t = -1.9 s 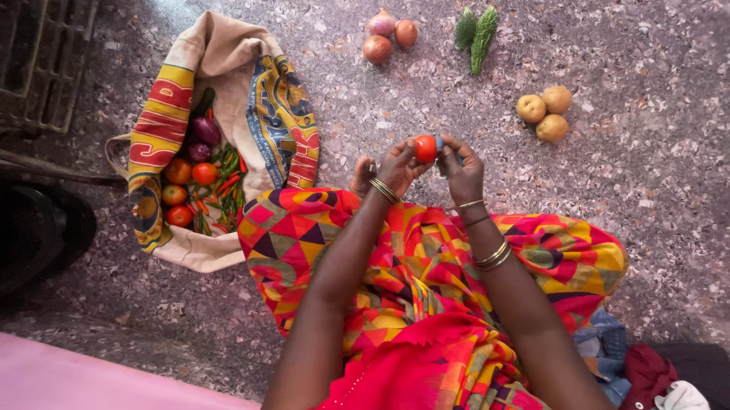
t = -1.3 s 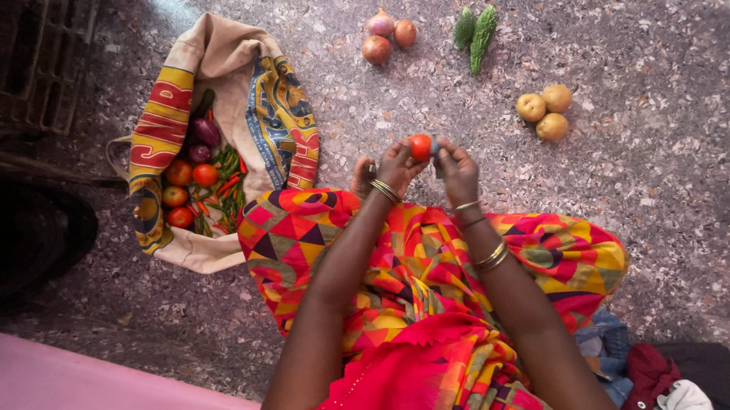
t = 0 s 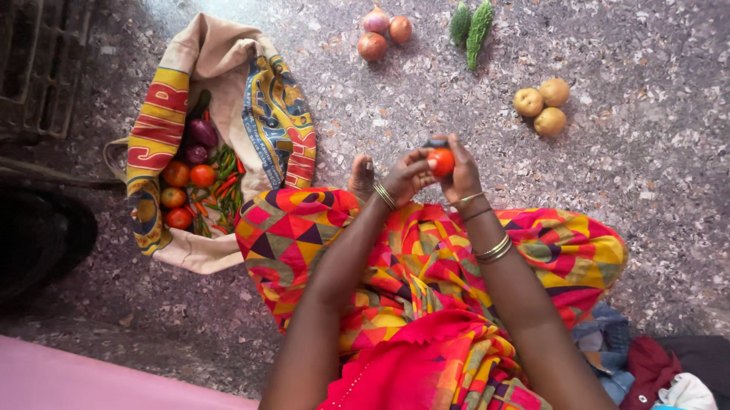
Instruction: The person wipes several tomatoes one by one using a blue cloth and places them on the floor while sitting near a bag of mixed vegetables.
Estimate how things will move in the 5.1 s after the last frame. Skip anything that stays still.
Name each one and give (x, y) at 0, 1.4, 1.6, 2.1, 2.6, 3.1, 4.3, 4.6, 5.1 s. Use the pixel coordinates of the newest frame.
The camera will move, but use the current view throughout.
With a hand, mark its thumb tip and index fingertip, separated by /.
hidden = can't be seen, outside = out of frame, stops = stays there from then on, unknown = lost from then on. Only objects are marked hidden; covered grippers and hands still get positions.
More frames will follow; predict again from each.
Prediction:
red tomato: (440, 162) (416, 154) (425, 157) (504, 173) stops
small blue cloth: (437, 143) (426, 150) (445, 148) (549, 134) (515, 134) (485, 136) (449, 140) stops
left hand: (430, 163)/(435, 153) (429, 165)/(413, 143) (437, 165)/(418, 147) (507, 185)/(495, 171) (470, 175)/(463, 190) (493, 220)/(494, 212) (451, 239)/(462, 225) (419, 207)/(423, 200) (425, 226)/(431, 216)
right hand: (456, 136)/(437, 138) (429, 155)/(430, 142) (448, 148)/(442, 139) (565, 131)/(553, 121) (527, 133)/(521, 121) (492, 131)/(487, 121) (449, 146)/(445, 130) stops

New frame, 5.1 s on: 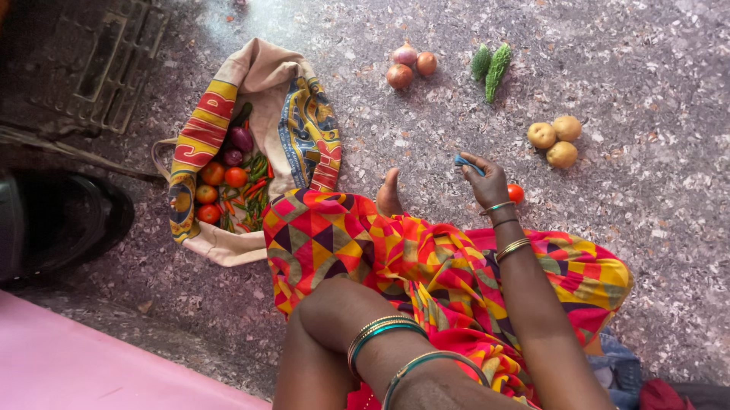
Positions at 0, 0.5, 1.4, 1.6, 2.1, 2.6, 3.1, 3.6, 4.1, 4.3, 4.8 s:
orange-red tomato: (235, 177) (235, 177) (235, 177) (235, 177) (235, 177) (250, 156) (271, 128) (454, 164) stops
small blue cloth: (465, 162) (462, 162) (461, 166) (470, 161) (469, 161) (477, 160) (488, 152) (481, 158) (470, 155) stops
left hand: (433, 220)/(440, 215) (421, 206)/(428, 204) (453, 234)/(468, 230) (458, 259)/(486, 253) (406, 190)/(411, 184) (251, 163)/(229, 152) (288, 136)/(275, 125) (449, 155)/(459, 151) stops
right hand: (464, 168)/(463, 154) (462, 169)/(460, 154) (461, 172)/(459, 158) (468, 168)/(468, 154) (467, 166)/(467, 152) (474, 166)/(475, 152) (491, 153)/(490, 142) (481, 162)/(481, 151) (473, 163)/(472, 148) stops

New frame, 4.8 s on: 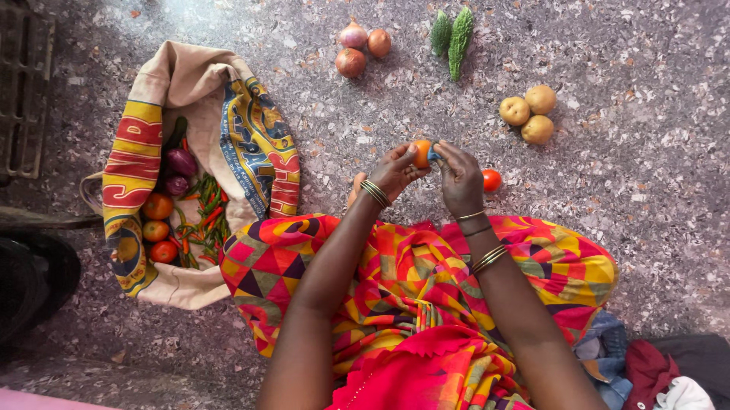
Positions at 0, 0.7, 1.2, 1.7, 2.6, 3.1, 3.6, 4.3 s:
orange-red tomato: (421, 154) (424, 159) (420, 160) (420, 162) (435, 166) (415, 156) (419, 169) hidden
small blue cloth: (433, 154) (430, 156) (429, 153) (421, 155) (437, 152) (430, 157) (421, 163) (424, 163)
left hand: (412, 146)/(421, 144) (428, 168)/(423, 143) (425, 170)/(418, 136) (421, 172)/(421, 138) (426, 180)/(423, 151) (412, 159)/(409, 138) (423, 179)/(416, 155) (424, 178)/(414, 142)

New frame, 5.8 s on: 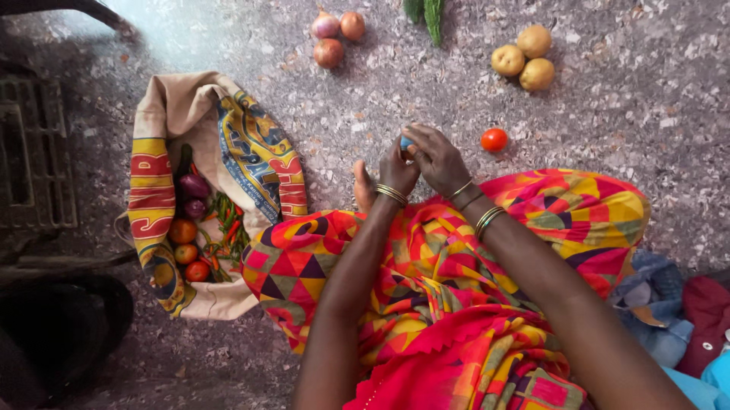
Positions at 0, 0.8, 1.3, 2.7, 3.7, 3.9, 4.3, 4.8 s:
orange-red tomato: hidden (411, 150) hidden hidden (391, 139) (392, 139) (397, 140) (403, 142)
small blue cloth: (406, 142) (410, 136) (401, 145) (399, 146) (398, 148) (406, 144) (399, 149) (421, 140)
left hand: (422, 153)/(412, 131) (421, 156)/(410, 129) (420, 151)/(406, 128) (418, 154)/(405, 133) (375, 130)/(401, 135) (373, 130)/(400, 136) (390, 132)/(411, 145) (387, 131)/(401, 134)
right hand: (412, 147)/(408, 128) (416, 140)/(411, 128) (407, 153)/(402, 135) (410, 152)/(403, 139) (411, 153)/(401, 140) (413, 147)/(407, 135) (411, 150)/(402, 139) (426, 137)/(419, 130)

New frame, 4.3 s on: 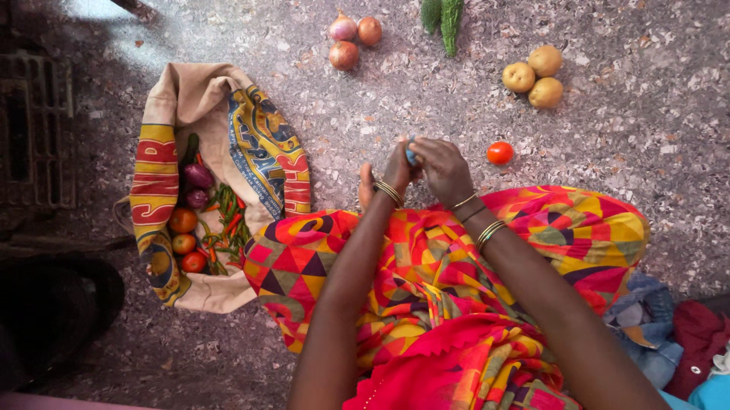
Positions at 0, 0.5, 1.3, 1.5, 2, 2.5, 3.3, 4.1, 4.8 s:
orange-red tomato: (406, 146) (412, 148) (412, 156) (414, 157) (411, 151) (409, 147) (416, 159) (475, 157) (467, 152)
small blue cloth: (411, 155) (430, 148) (418, 151) (420, 150) (420, 151) (417, 151) (416, 150) (487, 130) (488, 110)
left hand: (400, 138)/(419, 152) (397, 136)/(410, 140) (397, 136)/(414, 137) (399, 136)/(413, 136) (398, 132)/(410, 129) (393, 131)/(407, 128) (408, 138)/(416, 137) (477, 163)/(469, 144) (326, 130)/(315, 117)
right hand: (422, 156)/(414, 145) (436, 146)/(429, 137) (422, 156)/(421, 143) (424, 156)/(421, 145) (424, 156)/(422, 146) (423, 158)/(420, 147) (424, 155)/(422, 146) (490, 130)/(488, 126) (487, 109)/(488, 101)

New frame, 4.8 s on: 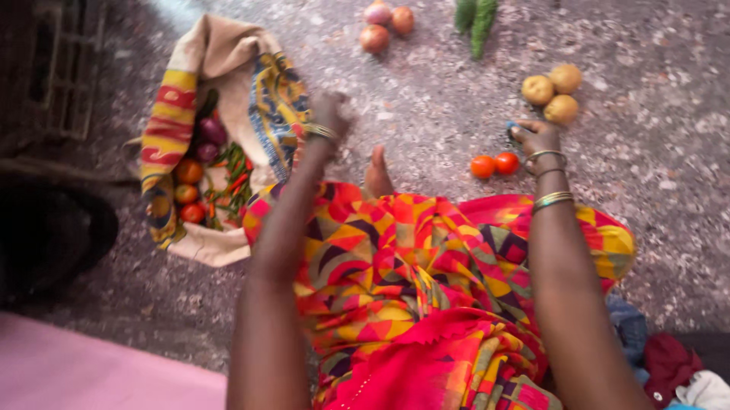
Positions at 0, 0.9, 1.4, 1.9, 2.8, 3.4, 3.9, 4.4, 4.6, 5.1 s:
orange-red tomato: (188, 171) (172, 164) (204, 168) (198, 127) (434, 151) (427, 155) (424, 140) (437, 151) (443, 146) (444, 149)
small blue cloth: (512, 130) (509, 120) (513, 128) (509, 123) (448, 136) (440, 144) (441, 139) (444, 137) (458, 142) (460, 141)
left hand: (352, 116)/(345, 102) (221, 172)/(207, 160) (230, 165)/(192, 147) (224, 123)/(194, 111) (420, 132)/(435, 140) (405, 131)/(431, 143) (404, 119)/(431, 122) (434, 134)/(442, 122) (451, 157)/(447, 124) (448, 162)/(444, 130)
right hand: (512, 129)/(513, 121) (510, 123)/(511, 115) (512, 128)/(514, 121) (509, 126)/(510, 119) (455, 137)/(452, 127) (440, 147)/(439, 137) (445, 145)/(445, 134) (447, 141)/(447, 131) (462, 133)/(457, 128) (461, 134)/(456, 133)

